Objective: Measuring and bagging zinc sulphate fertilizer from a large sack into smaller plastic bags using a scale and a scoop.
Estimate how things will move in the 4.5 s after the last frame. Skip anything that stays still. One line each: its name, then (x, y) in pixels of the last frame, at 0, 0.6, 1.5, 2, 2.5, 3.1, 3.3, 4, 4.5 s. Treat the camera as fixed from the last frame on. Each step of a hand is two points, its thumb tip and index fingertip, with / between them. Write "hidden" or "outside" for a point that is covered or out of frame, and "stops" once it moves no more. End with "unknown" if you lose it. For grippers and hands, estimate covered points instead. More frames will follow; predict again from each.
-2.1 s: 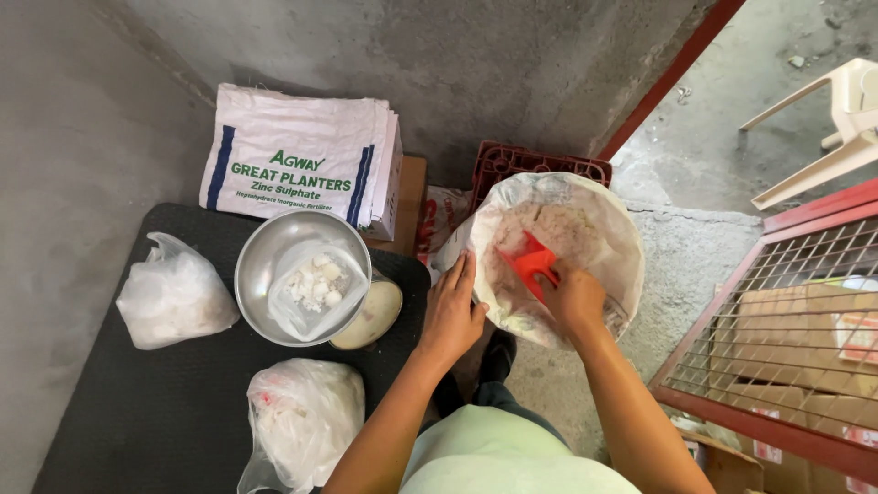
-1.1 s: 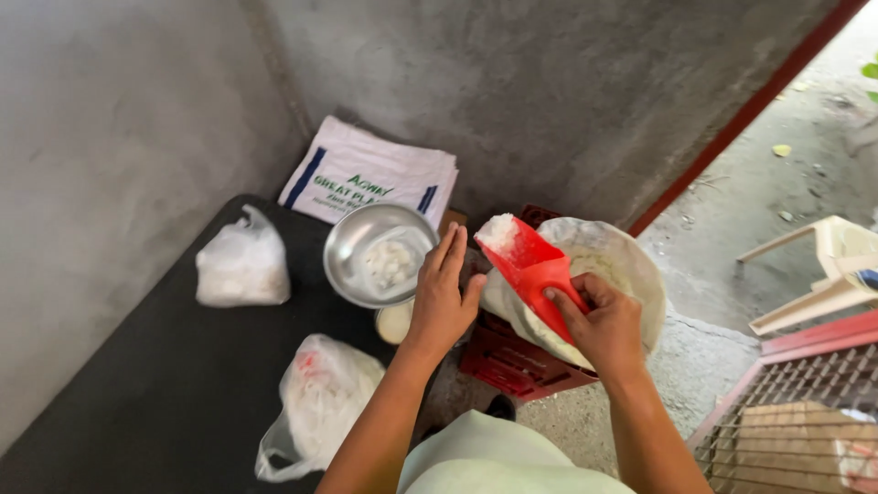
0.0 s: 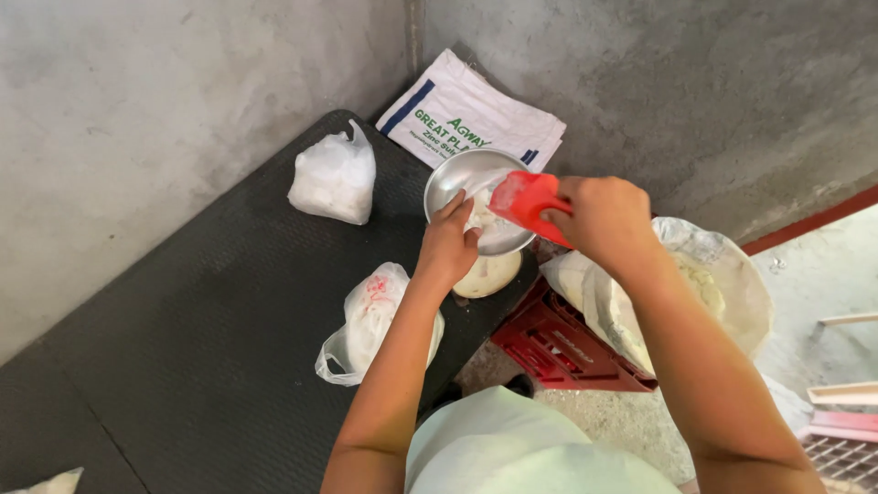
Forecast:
red plastic scoop: (530, 202) (675, 286) (635, 333) (658, 333) (649, 317) (640, 300) (638, 297) (652, 293) (646, 293)
left hand: (475, 233)/(470, 201) (593, 262)/(607, 232) (609, 298)/(616, 257) (608, 299)/(618, 260) (603, 301)/(615, 260) stops
right hand: (548, 214)/(564, 202) (697, 309)/(702, 316) (641, 344)/(654, 344) (662, 342)/(676, 348) (654, 332)/(666, 331) (642, 314)/(652, 318) (641, 312)/(652, 315) (654, 310)/(666, 311) (648, 308)/(660, 312)

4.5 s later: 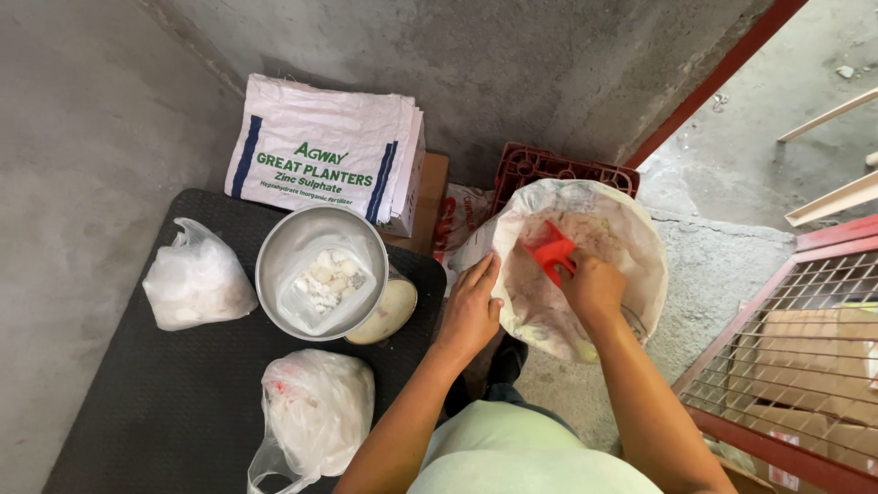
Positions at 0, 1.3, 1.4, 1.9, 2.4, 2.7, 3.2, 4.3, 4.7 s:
red plastic scoop: (550, 251) (417, 293) (386, 305) (315, 284) (314, 292) (375, 306) (578, 304) (608, 296) (573, 290)
left hand: (500, 302)/(496, 256) (335, 321)/(311, 289) (319, 325)/(298, 294) (310, 308)/(293, 275) (313, 312)/(294, 275) (346, 309)/(332, 270) (495, 272)/(492, 234) (504, 250)/(495, 252) (523, 267)/(506, 238)
right hand: (558, 267)/(571, 264) (451, 313)/(467, 291) (417, 320)/(430, 299) (343, 278)/(343, 274) (342, 293)/(345, 284) (400, 323)/(416, 305) (596, 327)/(615, 322) (618, 312)/(636, 313) (578, 303)/(594, 298)

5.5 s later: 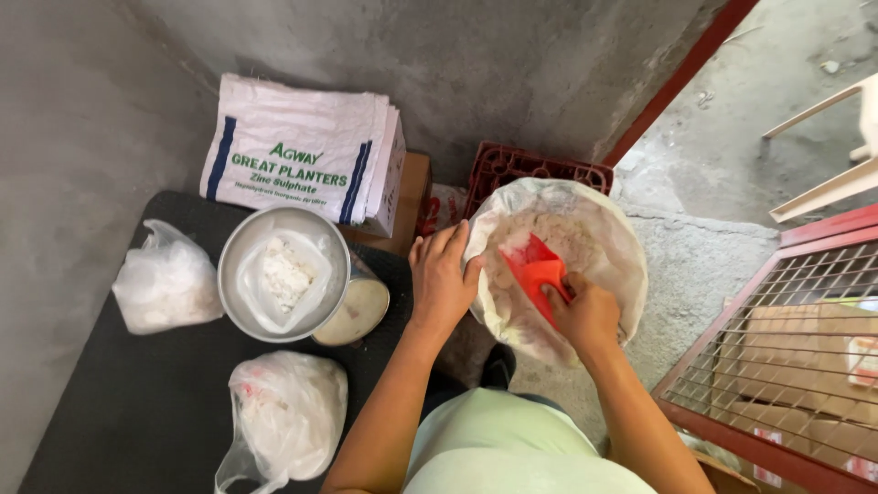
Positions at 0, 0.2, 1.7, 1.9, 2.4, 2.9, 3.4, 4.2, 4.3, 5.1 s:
red plastic scoop: (538, 272) (547, 267) (273, 303) (299, 311) (537, 338) (620, 305) (548, 304) (520, 284) (521, 285) (527, 282)
left hand: (483, 259)/(465, 222) (487, 251)/(475, 213) (262, 333)/(241, 300) (260, 345)/(228, 322) (479, 396)/(475, 375) (538, 332)/(537, 303) (482, 294)/(462, 252) stops
right hand: (545, 287)/(562, 284) (560, 293)/(577, 293) (298, 313)/(306, 297) (326, 323)/(347, 303) (565, 354)/(577, 349) (642, 324)/(659, 314) (563, 314)/(575, 306) (528, 298)/(543, 292) (530, 298)/(545, 293) (537, 297)/(552, 286)

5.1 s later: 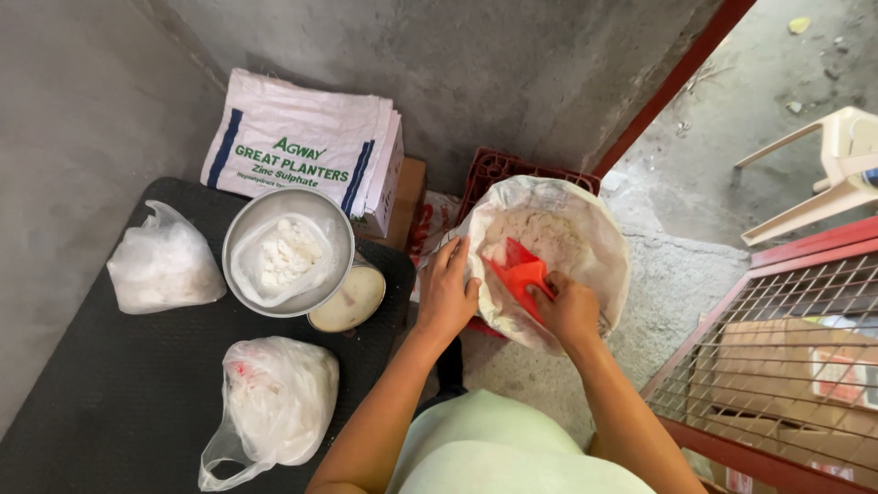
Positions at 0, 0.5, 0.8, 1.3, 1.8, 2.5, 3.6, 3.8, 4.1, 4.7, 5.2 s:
red plastic scoop: (521, 274) (575, 314) (548, 340) (338, 306) (253, 254) (440, 282) (580, 298) (552, 296) (531, 279) (518, 268) (517, 262)
left hand: (477, 283)/(465, 237) (503, 311)/(483, 270) (487, 333)/(464, 298) (302, 310)/(249, 287) (279, 290)/(247, 261) (366, 310)/(336, 279) (502, 279)/(483, 236) (488, 277)/(470, 232) stops
right hand: (530, 288)/(545, 280) (590, 331)/(605, 320) (572, 349)/(587, 336) (382, 296)/(400, 272) (309, 251)/(312, 249) (474, 284)/(487, 283) (589, 308)/(606, 302) (561, 308)/(577, 306) (539, 293)/(554, 288) (525, 286)/(538, 284) (523, 276)/(534, 272)

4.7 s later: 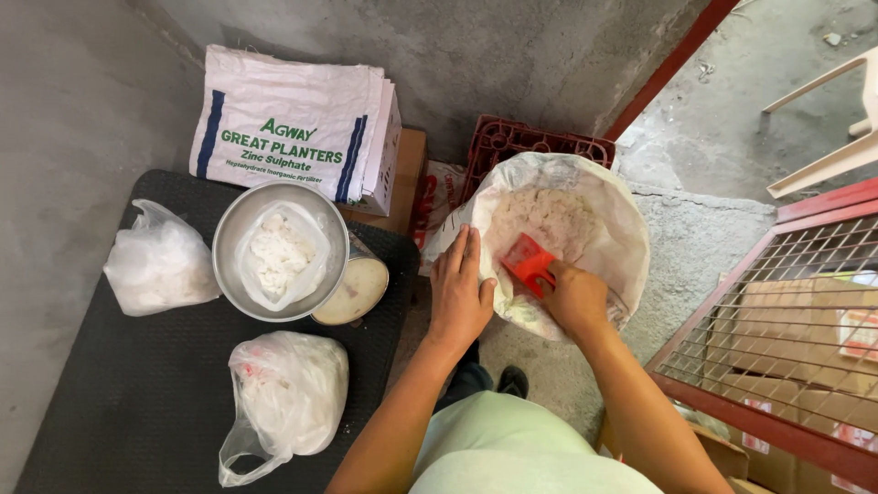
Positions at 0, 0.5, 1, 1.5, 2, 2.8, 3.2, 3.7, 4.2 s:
red plastic scoop: (530, 263) (528, 258) (545, 258) (565, 290) (456, 289) (350, 242) (523, 249) (541, 258) (533, 262)
left hand: (491, 282)/(472, 230) (493, 283)/(475, 231) (498, 283)/(478, 232) (512, 331)/(485, 289) (394, 349)/(350, 318) (287, 320)/(233, 297) (454, 338)/(423, 304) (504, 354)/(484, 318) (417, 330)/(385, 297)
right hand: (538, 281)/(552, 278) (535, 270)/(548, 264) (560, 280)/(576, 274) (598, 344)/(611, 335) (481, 349)/(496, 330) (343, 288)/(356, 267) (531, 289)/(547, 286) (555, 291)/(571, 272) (420, 305)/(423, 283)

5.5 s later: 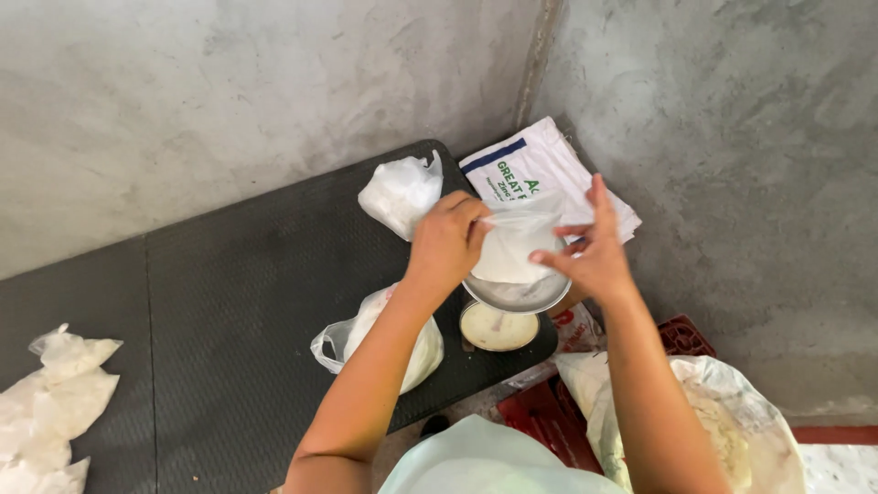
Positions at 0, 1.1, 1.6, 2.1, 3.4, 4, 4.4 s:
small clear plastic bag of white powder: (516, 247) (517, 263) (516, 263) (518, 284) (570, 251) (516, 273) (516, 274)
left hand: (487, 225)/(483, 216) (538, 208)/(562, 189) (526, 252)/(524, 241) (530, 269)/(526, 269) (540, 222)/(559, 219) (510, 244)/(519, 234) (518, 240)/(520, 242)
right hand: (537, 243)/(587, 177) (521, 245)/(518, 232) (488, 216)/(484, 190) (547, 279)/(555, 268) (493, 276)/(479, 274) (535, 251)/(533, 232) (520, 256)/(525, 244)

